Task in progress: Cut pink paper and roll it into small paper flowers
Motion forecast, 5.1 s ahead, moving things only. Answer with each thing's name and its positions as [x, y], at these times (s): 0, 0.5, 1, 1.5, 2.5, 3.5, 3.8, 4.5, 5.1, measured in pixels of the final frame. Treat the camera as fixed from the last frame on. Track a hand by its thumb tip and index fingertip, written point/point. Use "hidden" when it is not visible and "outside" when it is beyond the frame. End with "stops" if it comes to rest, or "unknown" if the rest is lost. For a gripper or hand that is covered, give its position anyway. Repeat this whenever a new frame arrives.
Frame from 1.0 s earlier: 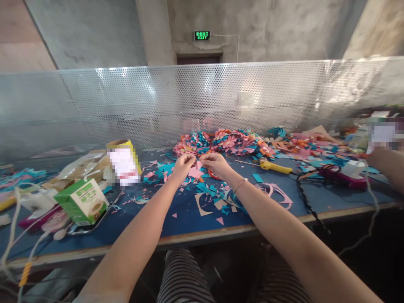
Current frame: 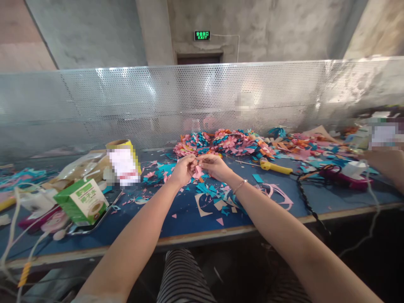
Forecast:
small pink paper piece: [198, 168] [197, 168] [198, 162] stops

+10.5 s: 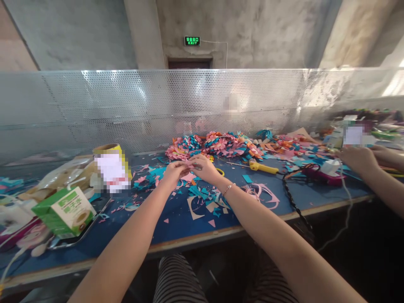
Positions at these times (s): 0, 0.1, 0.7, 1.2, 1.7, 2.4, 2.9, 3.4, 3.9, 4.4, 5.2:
left hand: [189, 165]/[187, 164] [190, 166]/[187, 165] [192, 167]/[189, 166] [193, 167]/[192, 166] [191, 168]/[191, 167] [190, 170]/[190, 170] [193, 170]/[191, 172] [193, 169]/[191, 172] [192, 170]/[190, 173] [193, 168]/[191, 171] [191, 170]/[187, 173]
right hand: [191, 168]/[187, 166] [191, 167]/[188, 165] [191, 165]/[193, 165] [193, 164]/[194, 165] [193, 162]/[194, 165] [196, 158]/[196, 160] [191, 166]/[192, 168] [193, 162]/[194, 166] [192, 165]/[194, 167] [193, 163]/[195, 165] [218, 148]/[220, 151]

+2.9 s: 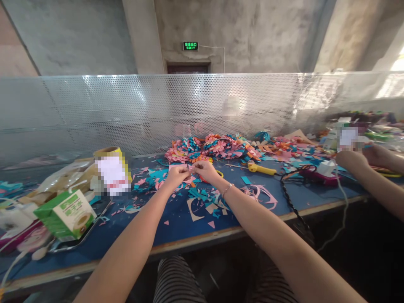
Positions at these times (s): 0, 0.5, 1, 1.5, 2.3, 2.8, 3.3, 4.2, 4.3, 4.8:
right hand: [191, 169]/[192, 170] [193, 165]/[194, 168] [192, 167]/[194, 169] [193, 166]/[195, 168] [217, 151]/[219, 154] [191, 169]/[194, 170] [192, 164]/[196, 169] [194, 168]/[191, 166] [193, 168]/[191, 164] [191, 170]/[191, 169]

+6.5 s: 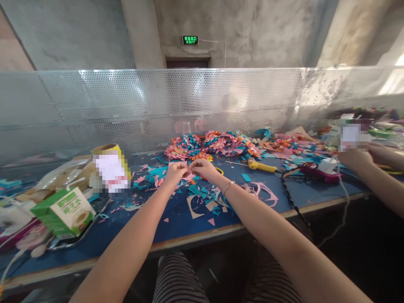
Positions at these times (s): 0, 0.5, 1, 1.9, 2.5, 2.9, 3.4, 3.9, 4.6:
left hand: [189, 169]/[188, 169] [190, 169]/[188, 169] [191, 169]/[187, 168] [191, 167]/[189, 167] [192, 166]/[191, 168] [192, 167]/[191, 169] [189, 162]/[190, 166] [191, 165]/[188, 164] [190, 167]/[188, 161]

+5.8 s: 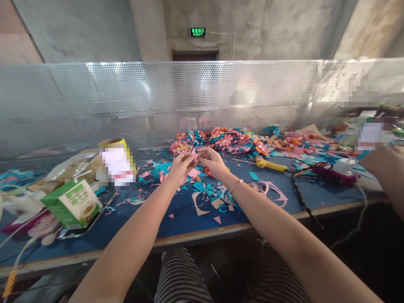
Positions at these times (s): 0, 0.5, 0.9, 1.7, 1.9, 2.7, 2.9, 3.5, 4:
right hand: [199, 159]/[198, 152] [198, 157]/[199, 155] [198, 157]/[199, 155] [199, 158]/[199, 157] [199, 158]/[199, 157] [198, 159]/[198, 159] stops

